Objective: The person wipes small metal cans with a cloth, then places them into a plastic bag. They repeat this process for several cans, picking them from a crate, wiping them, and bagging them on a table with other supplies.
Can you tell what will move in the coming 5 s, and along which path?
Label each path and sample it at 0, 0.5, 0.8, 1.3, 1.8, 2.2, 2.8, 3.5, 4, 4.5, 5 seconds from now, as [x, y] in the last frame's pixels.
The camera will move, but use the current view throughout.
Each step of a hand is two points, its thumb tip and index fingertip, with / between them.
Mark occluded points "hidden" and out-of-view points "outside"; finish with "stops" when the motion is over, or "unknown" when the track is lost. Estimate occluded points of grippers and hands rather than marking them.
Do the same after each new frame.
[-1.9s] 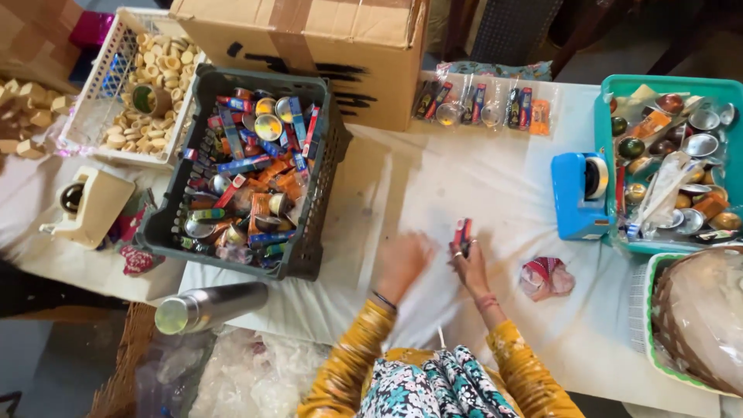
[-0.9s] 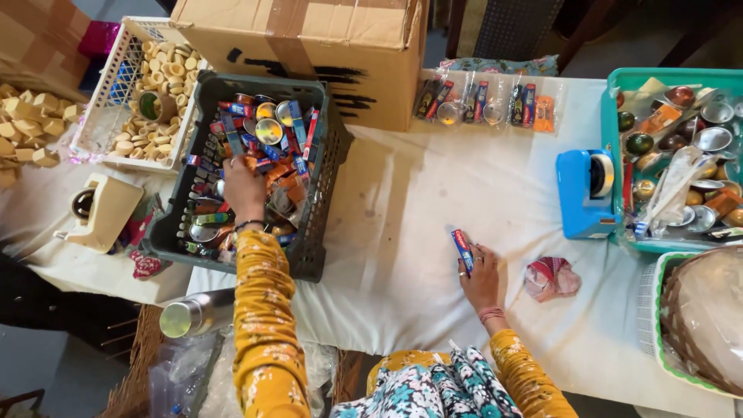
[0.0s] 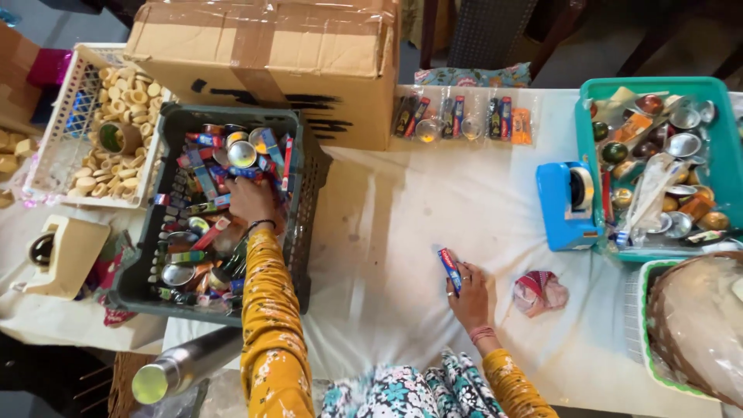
dark green miniature bottle: hidden [368, 220] [432, 265] stops
small orange packet: hidden [347, 257] [410, 280] [430, 279] [434, 283] [437, 287] [443, 293] [445, 295] [459, 302] stops
pink and red cloth: [539, 293] [539, 293] [539, 293] [496, 291] [450, 270] [439, 267] [453, 273] [513, 263] [474, 286] stops
left hand: [263, 179]/[246, 185] [363, 254]/[354, 266] [419, 279]/[408, 276] [420, 283]/[416, 260] [427, 284]/[450, 264] [416, 277]/[443, 257] [447, 284]/[440, 271] [440, 293]/[438, 272] [451, 296]/[461, 282] stops
right hand: [450, 278]/[460, 261] [454, 279]/[466, 262] [478, 286]/[492, 274] [495, 306]/[493, 289] [448, 296]/[447, 270] [444, 296]/[442, 264] [463, 273]/[459, 265] [523, 268]/[522, 261] [553, 299]/[552, 291] [674, 328]/[674, 323] [651, 329]/[669, 330]

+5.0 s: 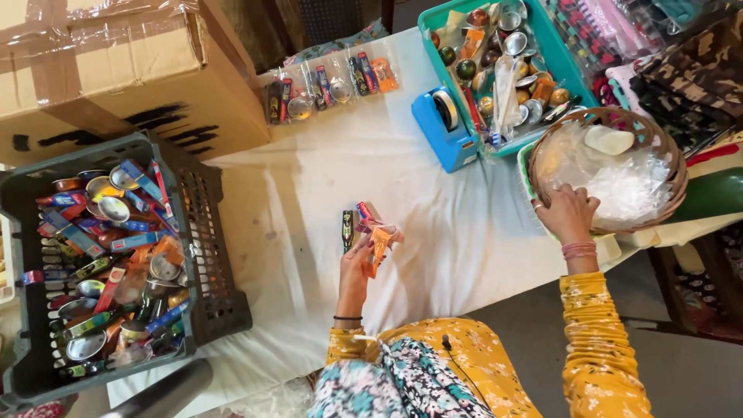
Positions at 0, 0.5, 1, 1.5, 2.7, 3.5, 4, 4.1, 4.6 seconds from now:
small orange packet: [377, 251] [376, 250] [374, 251] [356, 249] [449, 236] [457, 224] [404, 229] [393, 233] [380, 237]
pink and red cloth: [387, 231] [385, 232] [384, 233] [352, 226] [457, 226] [462, 214] [409, 206] [403, 210] [352, 222]
small clear plastic bag: hidden [538, 199] [503, 175] [492, 164] [438, 192] stops
left hand: [369, 246]/[375, 233] [366, 248]/[371, 234] [369, 246]/[374, 234] [347, 249]/[352, 236] [450, 236]/[447, 241] [468, 219]/[449, 217] [401, 223]/[404, 215] [387, 228]/[390, 219] [314, 242]/[345, 216]
right hand: [537, 204]/[550, 199] [543, 200]/[548, 191] [394, 218]/[400, 193] [491, 180]/[493, 160] [453, 150]/[477, 133] [439, 138]/[466, 129] [419, 199]/[413, 190] [408, 209]/[402, 203] [355, 248]/[342, 217]

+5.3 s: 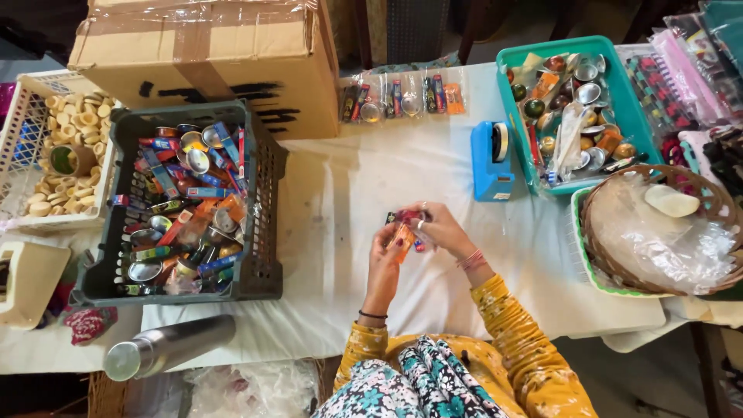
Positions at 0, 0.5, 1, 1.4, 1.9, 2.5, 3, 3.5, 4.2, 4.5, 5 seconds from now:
dark green miniature bottle: [391, 219] [391, 219] [391, 219] [391, 219] [391, 219] [391, 219] [391, 219] [393, 215] [417, 229] [414, 236] [404, 233]
small orange packet: [402, 243] [405, 232] [403, 230] [386, 247] [404, 235] [379, 234] [355, 219] [350, 227] stops
pink and red cloth: [412, 221] [414, 221] [378, 247] [404, 214] [417, 226] [403, 221] [459, 183] [449, 188] [422, 206] [420, 226] [425, 268]
left hand: [399, 242]/[395, 227] [395, 235]/[402, 220] [355, 229]/[396, 212] [374, 241]/[386, 212] [396, 233]/[404, 218] [370, 234]/[378, 222] [365, 226]/[359, 218] [398, 228]/[396, 223] [423, 240]/[409, 218] [398, 226]/[396, 226] [393, 224]/[398, 219]
right hand: [410, 220]/[401, 215] [425, 228]/[410, 208] [392, 260]/[378, 250] [413, 232]/[409, 210] [413, 230]/[415, 221] [413, 236]/[406, 235] [472, 191]/[468, 188] [457, 204]/[453, 191] [420, 212]/[427, 193] [443, 203]/[429, 200] [415, 238]/[411, 238]

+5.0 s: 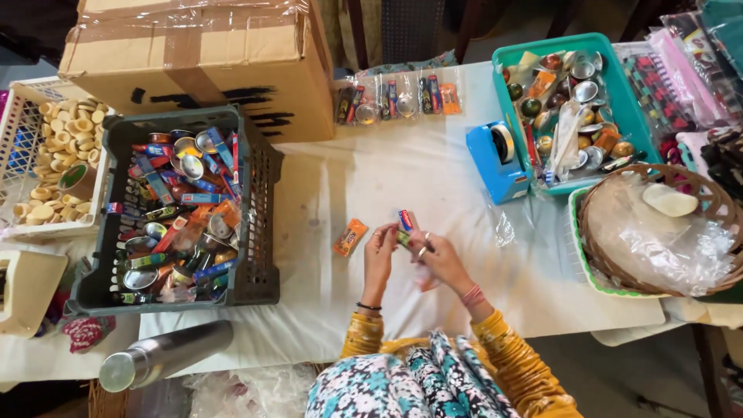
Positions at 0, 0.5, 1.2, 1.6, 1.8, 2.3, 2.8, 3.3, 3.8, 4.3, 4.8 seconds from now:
red and blue miniature toothpaste box: [406, 222] [406, 222] [406, 222] [406, 222] [406, 222] [407, 222] [422, 206] [430, 221] [430, 224] [390, 234] [412, 234]
dark green miniature bottle: [403, 239] [429, 240] [411, 220] [369, 225] [376, 222] [368, 224] stops
pink and red cloth: [425, 274] [438, 220] [415, 240] [387, 238] [392, 231] [439, 219] [419, 211] [434, 195] [435, 195] [400, 235] [427, 205]
left hand: [392, 230]/[397, 225] [428, 256]/[421, 246] [400, 239]/[400, 236] [366, 244]/[363, 243] [367, 240]/[364, 236] [421, 238]/[400, 234] [425, 234]/[412, 232] [417, 236]/[427, 251] [412, 237]/[427, 252] [370, 222]/[382, 222] [415, 243]/[409, 230]
right hand: [415, 244]/[410, 244] [440, 216]/[426, 220] [422, 231]/[414, 223] [405, 242]/[406, 226] [390, 254]/[380, 231] [439, 226]/[444, 221] [419, 215]/[420, 211] [442, 197]/[438, 192] [445, 195]/[427, 199] [408, 248]/[407, 230] [432, 223]/[423, 208]

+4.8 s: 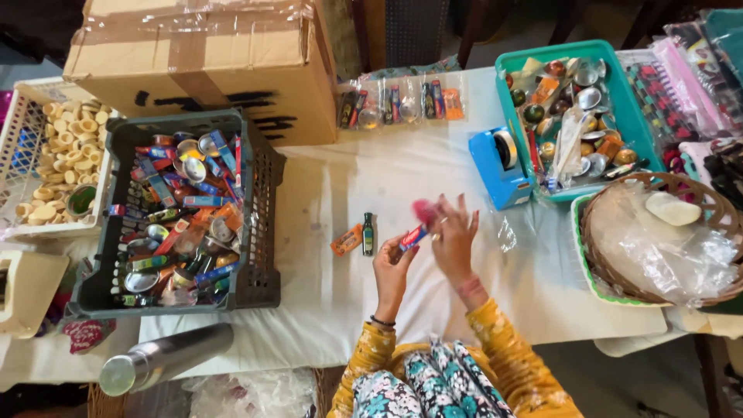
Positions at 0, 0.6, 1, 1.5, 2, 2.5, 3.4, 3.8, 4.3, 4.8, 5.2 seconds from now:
red and blue miniature toothpaste box: [411, 239] [421, 224] [374, 216] [381, 203] [434, 249] stops
dark green miniature bottle: [368, 235] [368, 235] [368, 235] [368, 235] [368, 235] [368, 235] [454, 217] [443, 232] [451, 226] [446, 234] [436, 237]
pink and red cloth: [426, 212] [425, 210] [415, 247] [453, 251] stops
small clear plastic bag: [505, 233] [505, 233] [505, 233] [503, 232] [361, 250] [326, 232] [396, 239] [410, 253] stops
left hand: [414, 248]/[408, 235] [425, 250]/[424, 252] [391, 242]/[379, 249] [392, 240]/[385, 240] [344, 245]/[347, 238] [337, 241]/[337, 237] [394, 254]/[396, 251] [405, 264]/[407, 261] [401, 261]/[409, 258] [394, 258]/[403, 254] [398, 260]/[403, 255]
right hand: [431, 228]/[422, 214] [448, 215]/[436, 218] [423, 257]/[423, 247] [476, 249]/[490, 231] [409, 264]/[405, 251] [396, 244]/[395, 224] [461, 217]/[466, 202] [445, 237]/[452, 207] [451, 232]/[463, 208] [450, 240]/[457, 216] [438, 243]/[441, 218]

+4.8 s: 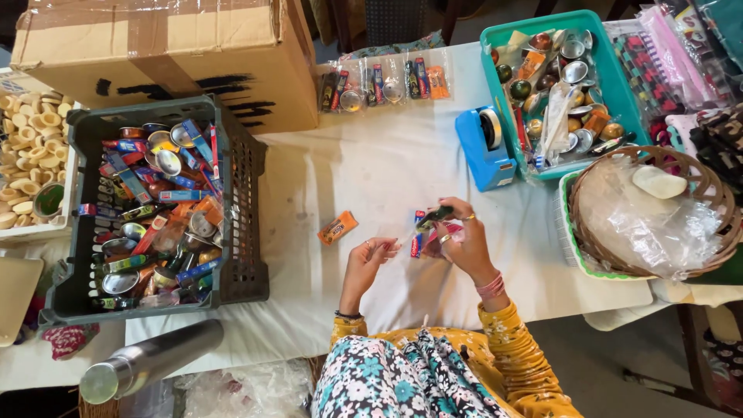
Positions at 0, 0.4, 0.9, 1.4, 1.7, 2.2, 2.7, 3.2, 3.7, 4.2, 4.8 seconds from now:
dark green miniature bottle: [434, 218] [424, 223] [402, 220] [373, 257] [365, 252] [371, 254] [372, 255] [378, 258] [378, 252] [384, 256] [397, 272]
small orange packet: [338, 226] [338, 226] [338, 226] [338, 226] [367, 216] [407, 255] [436, 218] [430, 234] [426, 216] [417, 225] [413, 247]
small clear plastic bag: [402, 239] [402, 241] [405, 245] [376, 239] [368, 235] [377, 244] [379, 250] [387, 250] [386, 245] [394, 246] [409, 258]
left hand: [385, 245]/[394, 241] [388, 246]/[393, 242] [399, 249]/[403, 238] [376, 234]/[384, 228] [364, 234]/[367, 224] [388, 242]/[382, 235] [391, 246]/[384, 239] [393, 245]/[398, 238] [396, 244]/[393, 244] [401, 248]/[403, 242] [396, 244]/[408, 238]
right hand: [439, 224]/[445, 200] [428, 229]/[430, 203] [410, 222]/[410, 191] [393, 198]/[382, 190] [371, 225]/[362, 210] [426, 255]/[412, 240] [447, 223]/[446, 208] [446, 233]/[426, 216] [437, 220]/[434, 202] [428, 228]/[422, 212] [410, 239]/[409, 228]

